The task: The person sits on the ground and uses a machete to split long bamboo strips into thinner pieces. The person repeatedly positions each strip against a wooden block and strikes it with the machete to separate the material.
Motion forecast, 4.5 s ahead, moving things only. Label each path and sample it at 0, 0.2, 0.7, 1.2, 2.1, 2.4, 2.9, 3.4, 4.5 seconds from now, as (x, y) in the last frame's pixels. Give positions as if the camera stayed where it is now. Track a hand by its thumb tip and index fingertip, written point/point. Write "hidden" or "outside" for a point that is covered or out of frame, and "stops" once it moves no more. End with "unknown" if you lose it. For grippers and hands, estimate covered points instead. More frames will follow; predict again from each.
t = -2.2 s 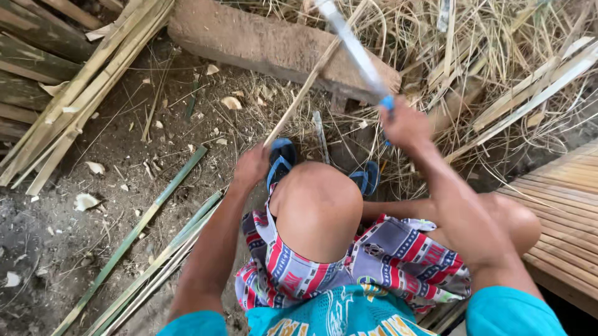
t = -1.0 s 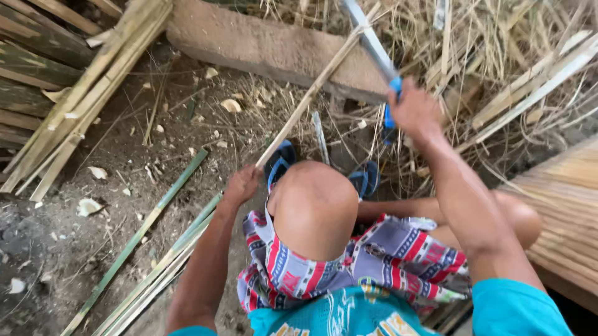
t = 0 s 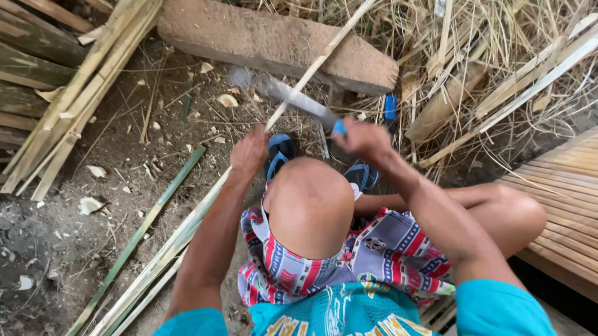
machete with blue handle: (304, 104) (305, 107) (445, 36) (296, 98) (380, 50) (357, 42) (337, 57) (314, 89) (369, 72)
long pale bamboo strip: (273, 121) (272, 127) (249, 148) (275, 112) (237, 145) (213, 167) (176, 155) (53, 49) (275, 106)
left hand: (269, 133)/(263, 130) (266, 140)/(260, 135) (243, 165)/(239, 160) (266, 128)/(266, 133) (232, 153)/(229, 149) (270, 126)/(280, 132) (246, 102)/(234, 93) (207, 70)/(207, 65) (271, 127)/(260, 129)
right hand: (336, 134)/(351, 128) (343, 123)/(360, 118) (421, 75)/(429, 82) (325, 131)/(341, 128) (388, 92)/(402, 92) (374, 90)/(390, 80) (357, 104)/(364, 90) (336, 135)/(345, 124) (362, 122)/(374, 117)

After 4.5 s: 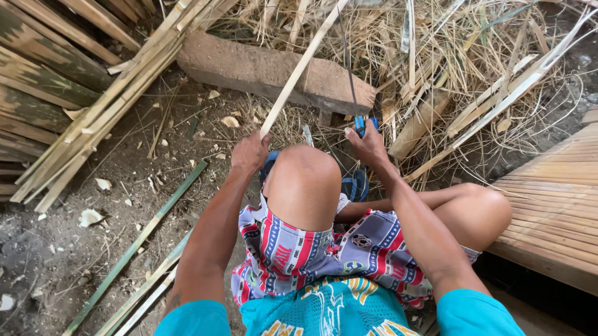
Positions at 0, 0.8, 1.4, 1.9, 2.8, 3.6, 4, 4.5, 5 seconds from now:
machete with blue handle: (352, 89) (271, 145) (293, 125) (295, 129) (266, 147) (339, 80) (282, 118) (308, 100) (335, 78)
long pale bamboo strip: (273, 116) (270, 138) (259, 166) (264, 149) (268, 136) (254, 163) (264, 144) (268, 132) (256, 157)
left hand: (268, 133)/(258, 136) (260, 168)/(257, 174) (251, 187)/(247, 195) (253, 169)/(249, 170) (258, 168)/(251, 167) (248, 180)/(244, 179) (259, 159)/(259, 165) (266, 146)/(262, 151) (250, 169)/(248, 167)
right hand: (347, 130)/(358, 127) (303, 156)/(317, 147) (322, 140)/(336, 135) (320, 145)/(337, 140) (305, 162)/(318, 155) (351, 108)/(365, 111) (309, 148)/(323, 145) (329, 125)/(343, 125) (346, 104)/(359, 109)

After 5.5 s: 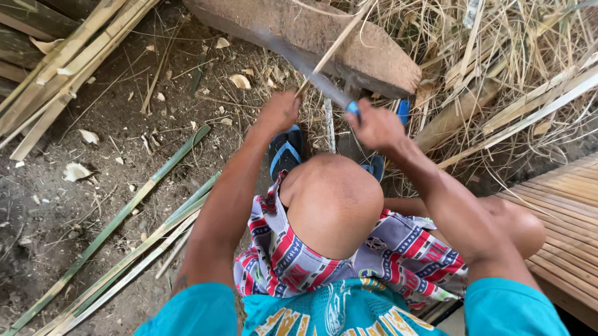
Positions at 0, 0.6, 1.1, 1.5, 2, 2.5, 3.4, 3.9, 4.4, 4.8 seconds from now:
machete with blue handle: (321, 83) (357, 54) (307, 104) (325, 81) (389, 39) (318, 87) (304, 110) (326, 81) (380, 57) (402, 44)
long pale bamboo strip: (304, 86) (268, 127) (305, 85) (272, 121) (252, 137) (274, 119) (281, 115) (306, 82) (309, 86) (289, 111)
left hand: (298, 101)/(295, 103) (263, 142)/(263, 139) (289, 114)/(288, 116) (264, 138)/(255, 139) (247, 152)/(242, 151) (268, 134)/(264, 134) (262, 146)/(264, 132) (294, 102)/(292, 95) (303, 106)/(299, 84) (279, 123)/(274, 119)
right hand: (351, 111)/(365, 112) (369, 98)/(385, 97) (362, 107)/(379, 105) (356, 111)/(373, 109) (397, 83)/(411, 91) (346, 125)/(363, 122) (350, 130)/(365, 123) (358, 114)/(372, 115) (391, 93)/(404, 94) (402, 79)/(419, 84)

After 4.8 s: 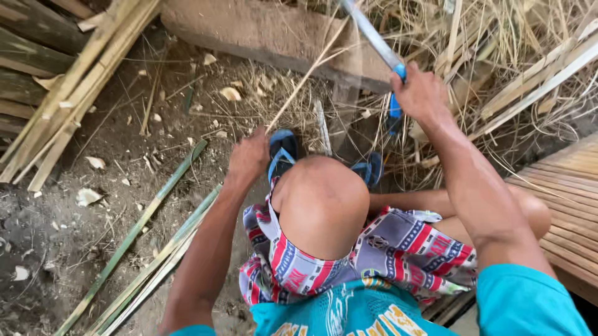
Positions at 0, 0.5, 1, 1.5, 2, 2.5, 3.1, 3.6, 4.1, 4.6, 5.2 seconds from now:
machete with blue handle: (377, 42) (379, 44) (320, 75) (336, 76) (307, 107) (366, 47) (294, 111) (360, 47) (332, 59) (379, 34) (403, 20)
long pale bamboo strip: (276, 119) (260, 136) (269, 121) (247, 141) (270, 122) (257, 133) (269, 116) (257, 135) (296, 87) (258, 135) (246, 144)
left hand: (267, 133)/(262, 129) (253, 149)/(249, 150) (264, 141)/(262, 142) (239, 157)/(239, 156) (265, 134)/(258, 135) (250, 148)/(243, 149) (261, 126)/(264, 134) (252, 145)/(253, 145) (291, 99)/(293, 103) (257, 148)/(252, 142) (239, 162)/(237, 161)
right hand: (382, 76)/(401, 79) (381, 80)/(398, 81) (349, 110)/(364, 102) (371, 99)/(391, 93) (344, 130)/(357, 123) (380, 86)/(398, 89) (333, 130)/(349, 125) (367, 92)/(385, 90) (349, 100)/(369, 97) (392, 69)/(404, 76) (405, 60)/(420, 63)

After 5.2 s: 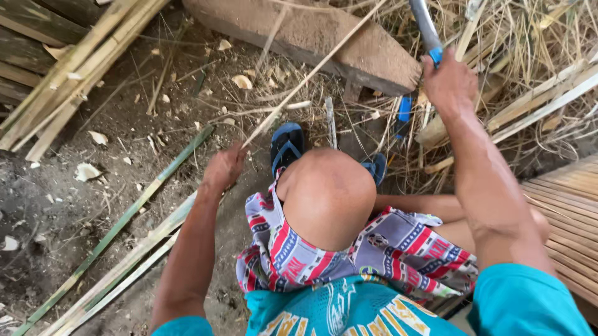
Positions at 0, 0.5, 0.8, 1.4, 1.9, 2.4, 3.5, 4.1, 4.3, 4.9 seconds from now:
machete with blue handle: (425, 26) (364, 62) (359, 66) (333, 85) (395, 48) (368, 59) (317, 103) (376, 57) (365, 60) (374, 67)
long pale bamboo strip: (254, 135) (265, 129) (254, 130) (275, 123) (270, 132) (267, 133) (311, 83) (293, 114) (319, 79) (270, 128)
left hand: (246, 153)/(243, 152) (253, 141)/(249, 139) (243, 149)/(239, 145) (270, 131)/(266, 136) (259, 146)/(259, 146) (255, 147)/(257, 144) (286, 111)/(284, 108) (282, 136)/(275, 124) (304, 104)/(303, 97) (259, 146)/(256, 141)
right hand: (422, 66)/(437, 71) (377, 96)/(395, 98) (379, 106)/(397, 106) (358, 126)/(374, 121) (406, 83)/(421, 85) (386, 98)/(401, 97) (356, 119)/(372, 115) (388, 92)/(404, 90) (375, 99)/(389, 101) (406, 85)/(424, 82)

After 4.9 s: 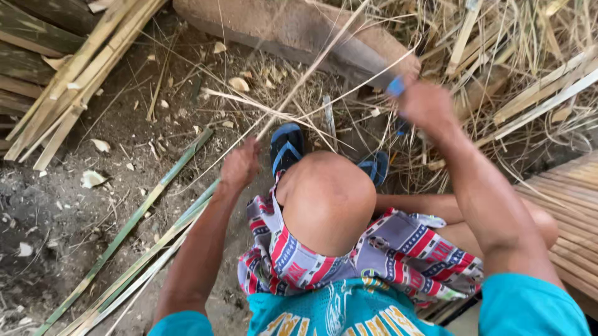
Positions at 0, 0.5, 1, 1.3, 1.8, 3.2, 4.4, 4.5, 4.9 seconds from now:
machete with blue handle: (366, 63) (311, 89) (400, 38) (296, 109) (330, 77) (386, 38) (337, 84) (389, 43) (365, 54)
long pale bamboo strip: (265, 130) (281, 114) (266, 134) (296, 95) (281, 109) (261, 144) (271, 127) (270, 129) (319, 78)
left hand: (255, 149)/(252, 144) (276, 129)/(275, 135) (264, 151)/(256, 137) (280, 121)/(271, 115) (270, 131)/(264, 128) (254, 156)/(250, 156) (261, 145)/(259, 134) (259, 147)/(256, 139) (306, 100)/(299, 91)
right hand: (399, 80)/(417, 76) (345, 119)/(360, 114) (401, 77)/(420, 74) (333, 131)/(350, 122) (357, 117)/(372, 114) (402, 75)/(416, 73) (376, 105)/(392, 101) (397, 89)/(414, 88) (375, 99)/(390, 100)

